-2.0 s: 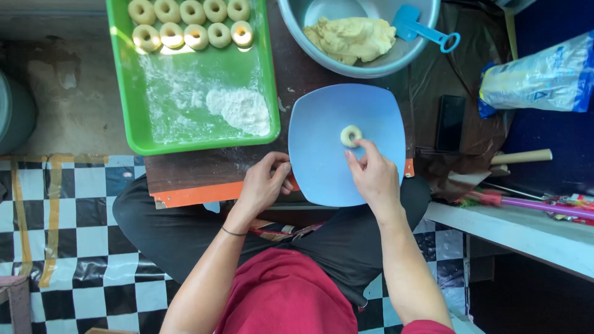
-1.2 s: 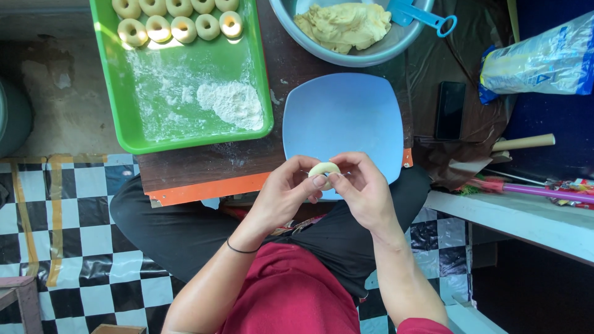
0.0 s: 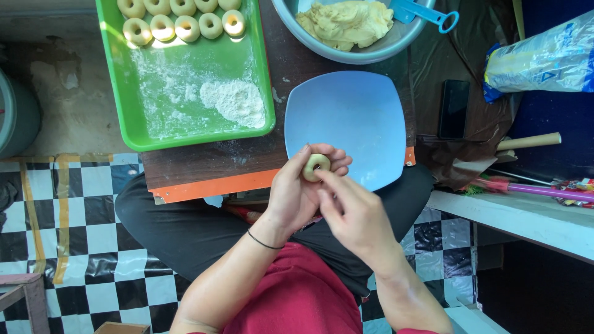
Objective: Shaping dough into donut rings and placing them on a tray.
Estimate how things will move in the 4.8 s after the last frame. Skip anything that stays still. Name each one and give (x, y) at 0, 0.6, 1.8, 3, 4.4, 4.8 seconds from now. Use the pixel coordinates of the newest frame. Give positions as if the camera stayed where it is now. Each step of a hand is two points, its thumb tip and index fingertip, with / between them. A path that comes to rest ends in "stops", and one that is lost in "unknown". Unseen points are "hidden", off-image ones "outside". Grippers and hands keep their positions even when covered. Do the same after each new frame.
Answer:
small pale dough ring: (316, 168) (310, 175) (325, 175) (310, 169) (318, 164) (318, 168)
left hand: (306, 146)/(330, 147) (310, 151)/(317, 164) (325, 173)/(327, 174) (306, 142)/(321, 159) (314, 146)/(331, 152) (318, 150)/(333, 150)
right hand: (321, 192)/(315, 174) (315, 200)/(303, 179) (335, 178)/(332, 161) (312, 208)/(301, 171) (315, 206)/(310, 167) (322, 193)/(308, 171)

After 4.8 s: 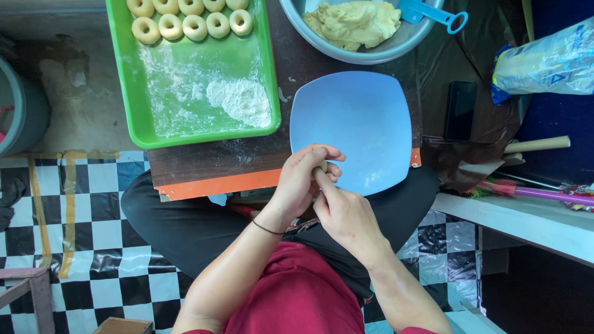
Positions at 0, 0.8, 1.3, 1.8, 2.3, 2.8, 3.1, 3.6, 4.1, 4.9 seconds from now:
small pale dough ring: (321, 168) (352, 134) (375, 150) (570, 211) (363, 128) (328, 177) (334, 173) (321, 178) (326, 175) (412, 145)
left hand: (322, 150)/(337, 150) (277, 154)/(284, 149) (278, 157)/(285, 154) (281, 160)/(287, 158) (280, 160)/(288, 158) (324, 172)/(331, 159) (329, 168)/(335, 158) (310, 149)/(339, 150) (322, 144)/(344, 164) (305, 152)/(307, 138)
right hand: (325, 193)/(312, 171) (359, 153)/(353, 137) (384, 154)/(380, 151) (514, 210)/(561, 191) (366, 145)/(368, 134) (341, 171)/(328, 173) (333, 180)/(335, 166) (340, 171)/(335, 156) (325, 198)/(321, 173) (415, 153)/(419, 153)

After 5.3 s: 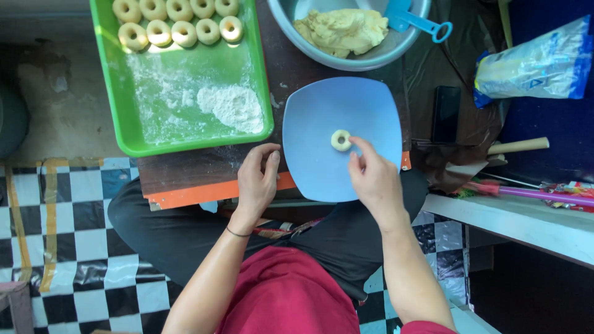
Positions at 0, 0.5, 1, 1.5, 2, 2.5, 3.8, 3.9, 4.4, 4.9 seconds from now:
small pale dough ring: (342, 140) (330, 150) (555, 182) (346, 112) (317, 147) (307, 173) (308, 186) (313, 193) (323, 174) (316, 171)
left hand: (273, 154)/(278, 147) (273, 155)/(277, 147) (274, 162)/(277, 154) (276, 160)/(281, 152) (281, 153)/(286, 137) (305, 148)/(319, 160) (303, 154)/(320, 154) (315, 161)/(333, 165) (317, 160)/(339, 160) (331, 158)/(335, 176)
right hand: (354, 159)/(350, 140) (342, 154)/(337, 147) (507, 197)/(570, 176) (354, 147)/(354, 135) (328, 150)/(323, 144) (311, 204)/(301, 164) (322, 202)/(310, 184) (321, 207)/(312, 189) (315, 207)/(315, 177) (317, 206)/(314, 194)

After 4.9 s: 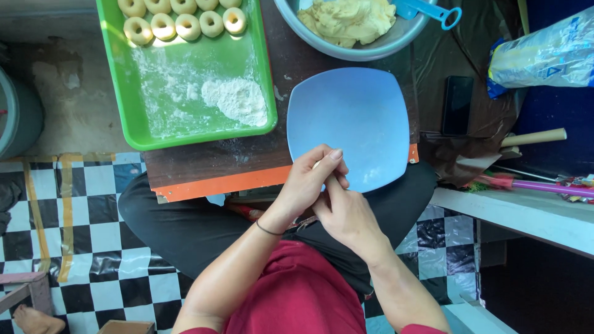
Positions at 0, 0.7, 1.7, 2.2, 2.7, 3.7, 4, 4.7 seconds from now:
small pale dough ring: (324, 164) (314, 160) (338, 166) (337, 163) (318, 168) (317, 164) (316, 163) (323, 164)
left hand: (338, 151)/(343, 170) (300, 126)/(336, 138) (329, 165)/(340, 168) (326, 164)/(339, 167) (309, 140)/(339, 145) (318, 148)/(329, 162) (316, 145)/(327, 152) (318, 143)/(334, 134)
right hand: (324, 200)/(321, 188) (344, 166)/(339, 146) (341, 165)/(341, 147) (349, 164)/(352, 143) (335, 175)/(331, 163) (318, 199)/(308, 169) (318, 196)/(312, 165) (330, 187)/(322, 160)

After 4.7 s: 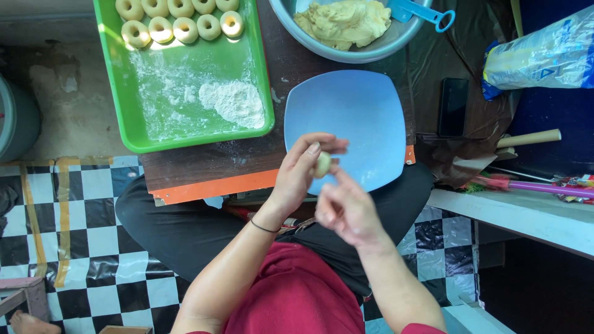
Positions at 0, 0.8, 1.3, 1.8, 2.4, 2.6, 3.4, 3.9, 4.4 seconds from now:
small pale dough ring: (321, 164) (328, 163) (337, 156) (337, 140) (356, 115) (344, 120) (350, 116) stops
left hand: (316, 144)/(332, 134) (321, 157)/(327, 148) (324, 154)/(330, 147) (300, 152)/(304, 137) (302, 153)/(294, 144) stops
right hand: (329, 188)/(320, 161) (343, 163)/(329, 157) (340, 153)/(340, 141) (341, 146)/(341, 131) (370, 144)/(356, 124) (360, 141)/(347, 123) (367, 140)/(353, 121) (363, 141)/(352, 125) (364, 143)/(350, 127)

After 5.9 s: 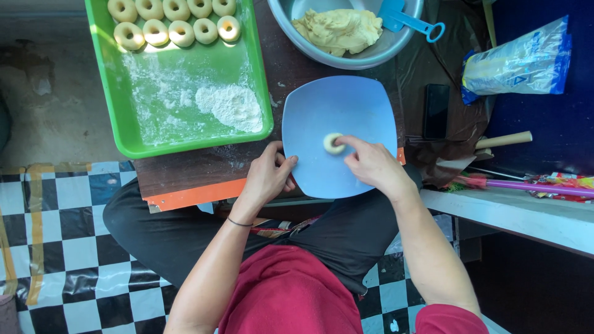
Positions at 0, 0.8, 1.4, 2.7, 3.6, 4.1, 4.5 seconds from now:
small pale dough ring: (334, 143) (315, 168) (310, 169) (325, 159) (363, 190) (366, 210) (356, 197)
left hand: (293, 159)/(286, 149) (313, 146)/(334, 150) (311, 143)/(325, 155) (350, 153)/(346, 144) (374, 214)/(382, 169) (376, 252)/(403, 198) (390, 223)/(382, 202)
right hand: (353, 157)/(338, 142) (320, 193)/(310, 168) (316, 202)/(301, 169) (329, 193)/(324, 190) (403, 195)/(352, 193) (408, 215)/(363, 221) (382, 209)/(364, 194)

